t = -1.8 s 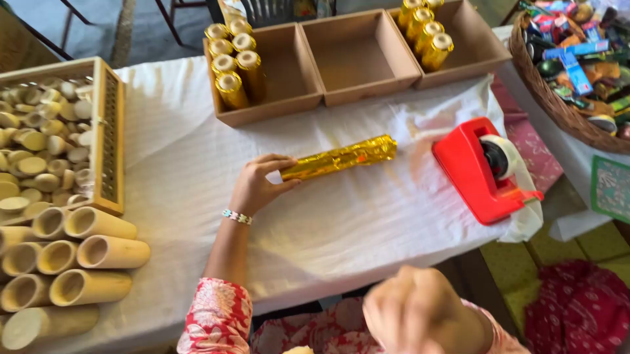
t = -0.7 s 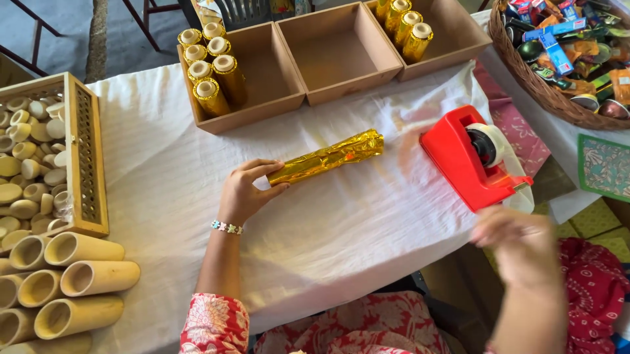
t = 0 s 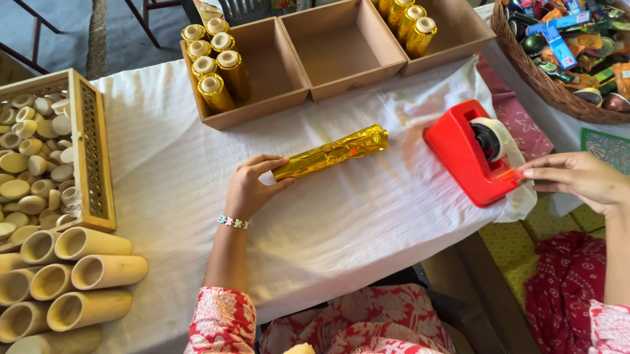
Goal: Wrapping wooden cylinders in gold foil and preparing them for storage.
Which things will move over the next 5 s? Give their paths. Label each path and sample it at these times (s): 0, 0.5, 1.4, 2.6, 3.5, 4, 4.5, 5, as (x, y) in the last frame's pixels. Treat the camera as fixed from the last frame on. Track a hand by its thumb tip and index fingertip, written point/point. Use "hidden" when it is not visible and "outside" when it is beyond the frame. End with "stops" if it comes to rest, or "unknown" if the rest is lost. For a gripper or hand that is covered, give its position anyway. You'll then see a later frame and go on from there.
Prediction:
piece of clear tape: (519, 177) (519, 179) (526, 183) hidden (307, 158) (307, 160) (306, 160) (310, 165)
left hand: (290, 180)/(286, 159) (291, 181)/(287, 160) (291, 182)/(288, 161) (291, 182)/(287, 161) (296, 188)/(291, 172) (296, 188)/(290, 172) (293, 188)/(303, 169) (293, 188)/(303, 169)
right hand: (532, 171)/(521, 171) (527, 174)/(523, 174) (546, 175)/(555, 165) (478, 239)/(469, 234) (323, 157)/(320, 152) (323, 154)/(321, 151) (321, 160)/(318, 156) (318, 165)/(324, 159)

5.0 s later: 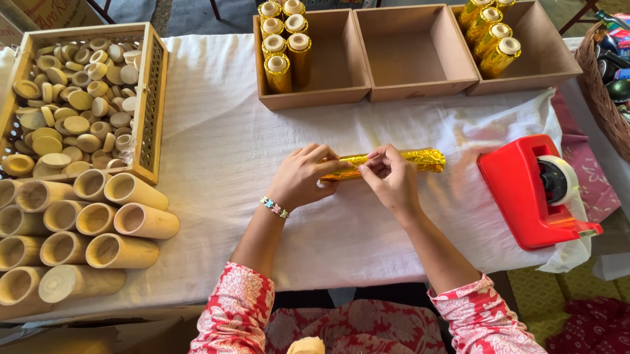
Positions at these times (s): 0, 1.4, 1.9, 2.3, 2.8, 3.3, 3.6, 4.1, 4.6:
gold foil-wrapped wooden cylinder: (381, 165) (380, 165) (383, 157) (349, 127) (345, 153) (345, 157) (343, 156) (349, 161) (352, 166)
left hand: (333, 183)/(348, 166) (335, 184)/(346, 165) (351, 180)/(345, 146) (346, 172)/(328, 129) (346, 194)/(344, 152) (326, 157)/(322, 146) (325, 154)/(325, 139) (333, 160)/(332, 147) (345, 176)/(339, 155)
right hand: (363, 165)/(369, 160) (363, 164)/(368, 164) (417, 149)/(412, 163) (440, 141)/(423, 151) (434, 136)/(416, 149) (390, 126)/(384, 130) (373, 151)/(365, 141) (359, 163)/(357, 145) (360, 159)/(357, 150)

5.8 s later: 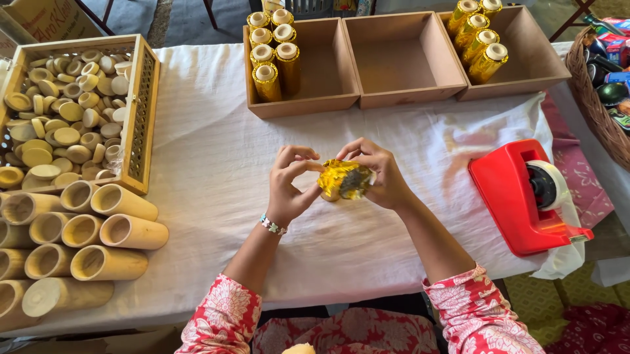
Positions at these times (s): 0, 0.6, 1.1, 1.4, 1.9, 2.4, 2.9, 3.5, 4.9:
left hand: (326, 179)/(322, 170) (325, 178)/(325, 173) (324, 177)/(324, 163) (328, 173)/(324, 157) (326, 171)/(323, 157) (325, 174)/(326, 167) (320, 188)/(333, 176) (333, 182)/(334, 176) (328, 176)/(330, 158)
right hand: (344, 182)/(339, 172) (342, 172)/(335, 167) (340, 171)/(337, 168) (339, 174)/(337, 170) (338, 172)/(338, 161) (342, 168)/(341, 159) (350, 180)/(345, 172) (346, 175)/(348, 176) (344, 176)/(343, 163)

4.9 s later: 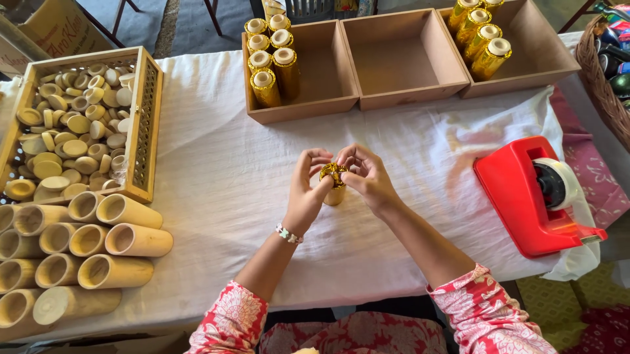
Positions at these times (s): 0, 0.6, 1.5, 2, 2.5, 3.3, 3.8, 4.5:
left hand: (328, 178)/(329, 161) (329, 192)/(332, 179) (323, 198)/(326, 183) (330, 198)/(328, 183) (332, 197)/(331, 178) (329, 197)/(330, 181) (323, 197)/(325, 177) (326, 195)/(325, 181)
right hand: (344, 178)/(343, 165) (347, 173)/(342, 175) (346, 173)/(340, 172) (338, 175)/(339, 172) (347, 169)/(339, 168) (346, 177)/(339, 174) (348, 184)/(341, 181) (336, 170)/(342, 165)

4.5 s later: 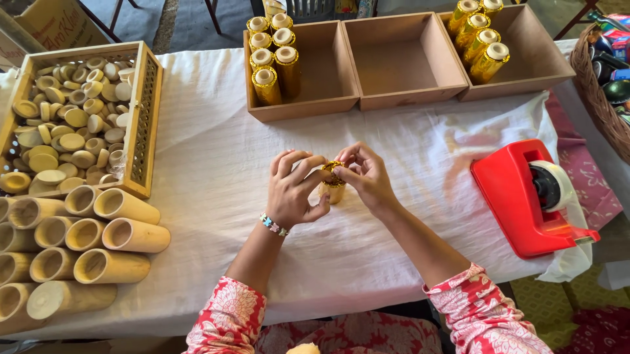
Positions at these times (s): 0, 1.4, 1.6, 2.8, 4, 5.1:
left hand: (328, 193)/(327, 179) (329, 191)/(335, 178) (331, 191)/(334, 178) (157, 164)/(88, 156) (127, 156)/(103, 143) (123, 157)/(96, 154)
right hand: (338, 168)/(344, 163) (345, 183)/(344, 175) (344, 186)/(345, 181) (330, 188)/(350, 174) stops

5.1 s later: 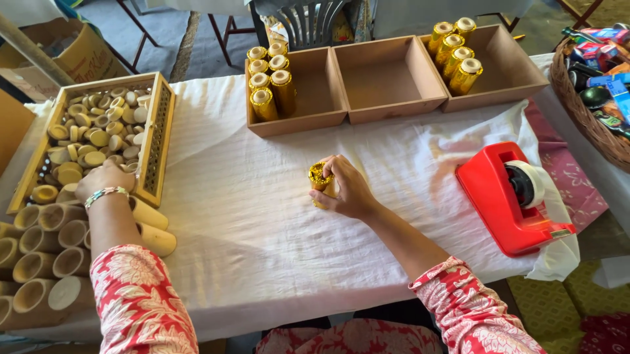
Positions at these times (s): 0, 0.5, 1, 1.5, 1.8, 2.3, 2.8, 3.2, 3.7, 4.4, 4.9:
round wooden cap: hidden hidden hidden hidden hidden (115, 139) (119, 140) (116, 104) (320, 157) (317, 173) (321, 172)
left hand: (132, 169)/(110, 167) (130, 168)/(117, 163) (131, 168)/(121, 156) (130, 164)/(125, 152) (130, 168)/(128, 155) (120, 151)/(115, 146) (113, 147)/(112, 136) (112, 114)/(109, 94) (313, 157)/(315, 143) (314, 169)/(312, 165) (322, 167)/(319, 164)
right hand: (311, 193)/(328, 175) (311, 192)/(327, 175) (311, 192)/(328, 175) (311, 192)/(328, 175) (311, 192)/(327, 176) (310, 191)/(327, 175) (309, 192)/(326, 175) (309, 190)/(325, 173) (311, 191)/(326, 166) (309, 193)/(322, 157) (323, 176)/(321, 157)

